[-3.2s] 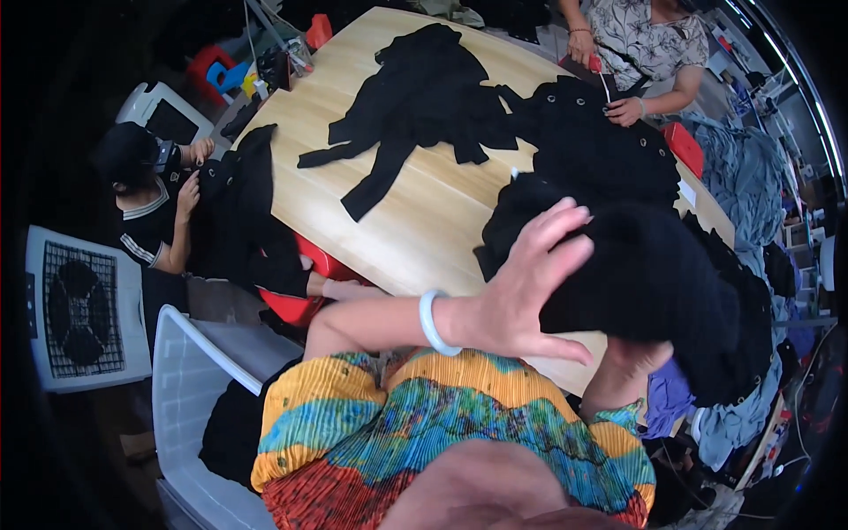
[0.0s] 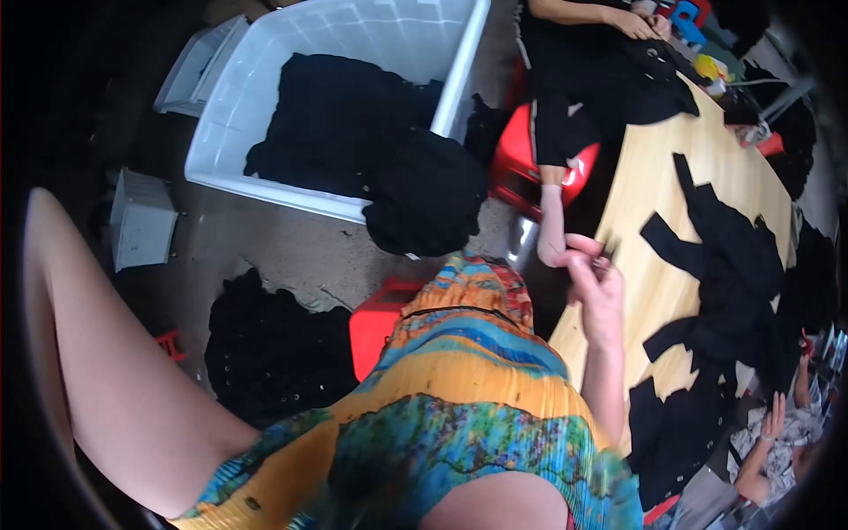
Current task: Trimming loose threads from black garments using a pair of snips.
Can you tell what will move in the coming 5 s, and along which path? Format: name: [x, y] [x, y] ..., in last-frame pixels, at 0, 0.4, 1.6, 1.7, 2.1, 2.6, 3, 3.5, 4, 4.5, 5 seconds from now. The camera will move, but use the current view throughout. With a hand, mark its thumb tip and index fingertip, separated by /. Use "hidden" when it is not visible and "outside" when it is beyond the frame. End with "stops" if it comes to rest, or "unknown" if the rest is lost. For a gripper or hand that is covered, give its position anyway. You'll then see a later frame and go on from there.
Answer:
thread snips: [606, 254] [554, 265] [442, 145] [445, 145] [449, 145] [460, 161] [479, 81] [475, 44] [487, 61] [488, 37] [477, 36]
black buttoned garment: [424, 192] [424, 192] [424, 192] [424, 192] [424, 192] [421, 195] [444, 141] [469, 117] [489, 72] [480, 37] [470, 43]
right hand: [575, 256]/[570, 241] [534, 269]/[522, 269] [449, 145]/[434, 132] [448, 143]/[438, 135] [449, 143]/[440, 137] [445, 163]/[459, 152] [455, 80]/[473, 81] [453, 54]/[472, 29] [474, 57]/[491, 44] [487, 30]/[493, 23] [469, 32]/[477, 24]

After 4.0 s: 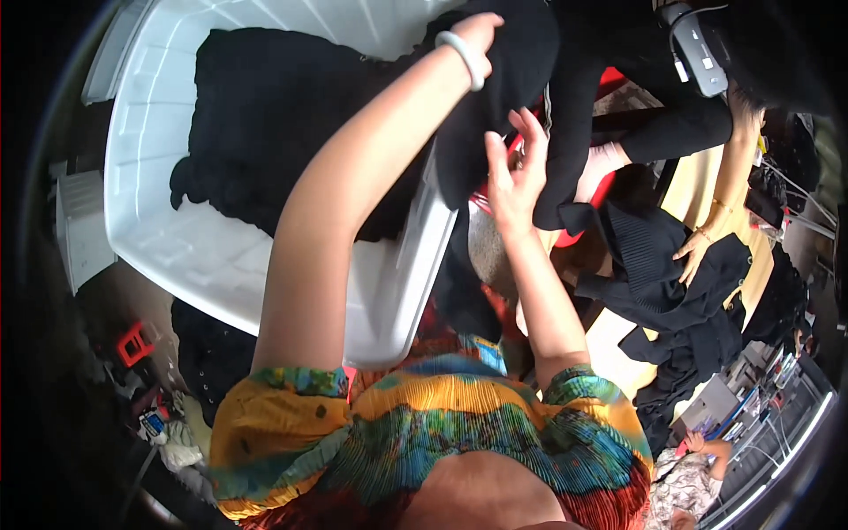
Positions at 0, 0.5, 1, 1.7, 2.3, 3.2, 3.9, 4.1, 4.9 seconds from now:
thread snips: [517, 150] [531, 95] [502, 64] [495, 128] [474, 140] [309, 196] hidden hidden hidden
black buttoned garment: [497, 99] [495, 35] [475, 41] stops
black buttoned garment: [278, 126] [278, 126] [278, 126] [278, 126] [260, 162] [262, 173] [292, 326] [472, 508] [598, 148]
left hand: [506, 16]/[508, 23] outside/[485, 11] [412, 100]/[422, 109] [289, 180]/[266, 168] [288, 185]/[279, 181] [255, 146]/[264, 150] [311, 264]/[267, 190] [390, 303]/[368, 220] [518, 53]/[516, 12]
right hand: [496, 134]/[531, 111] [531, 82]/[545, 65] [490, 56]/[506, 39] [487, 121]/[485, 108] [465, 134]/[465, 123] [293, 207]/[303, 187] [354, 497]/[290, 411] unknown

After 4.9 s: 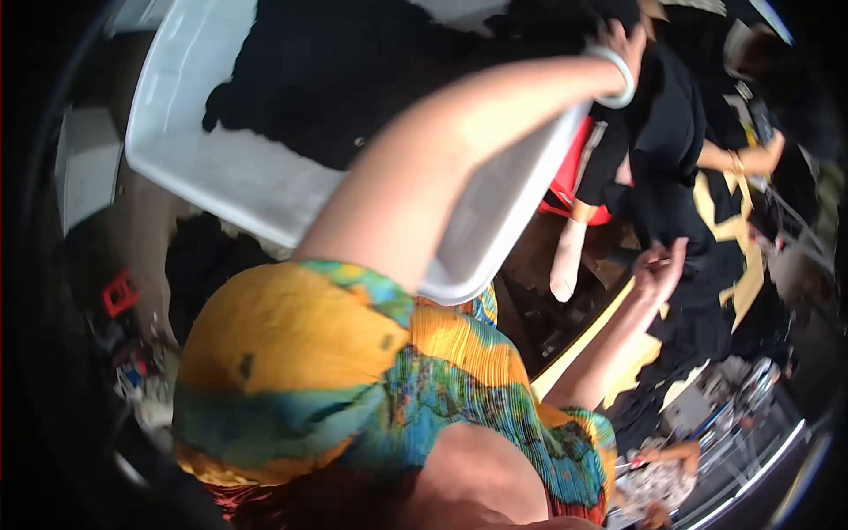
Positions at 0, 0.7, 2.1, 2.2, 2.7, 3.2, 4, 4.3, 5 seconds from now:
thread snips: hidden [569, 160] [405, 115] [454, 117] hidden hidden [533, 236] [527, 230] [398, 154]
black buttoned garment: [656, 132] [555, 54] stops
black buttoned garment: [331, 73] [345, 122] [368, 148] [374, 155] [593, 247] [561, 273] [482, 237] stops
black buttoned garment: hidden hidden hidden hidden [318, 100] [318, 100] [318, 100] [318, 97] [227, 152]
left hand: [616, 54]/[620, 26] [355, 135]/[339, 147] [417, 233]/[407, 248] [390, 246]/[387, 256] [455, 188]/[463, 146] [509, 277]/[520, 258] [314, 102]/[307, 87] [331, 106]/[327, 100] [366, 179]/[341, 143]
right hand: [680, 234]/[672, 230] [560, 147]/[564, 138] [376, 125]/[369, 107] [417, 148]/[410, 132] [678, 322]/[681, 305] [642, 311]/[644, 303] [532, 225]/[535, 210] [525, 220]/[529, 204] [370, 176]/[365, 159]

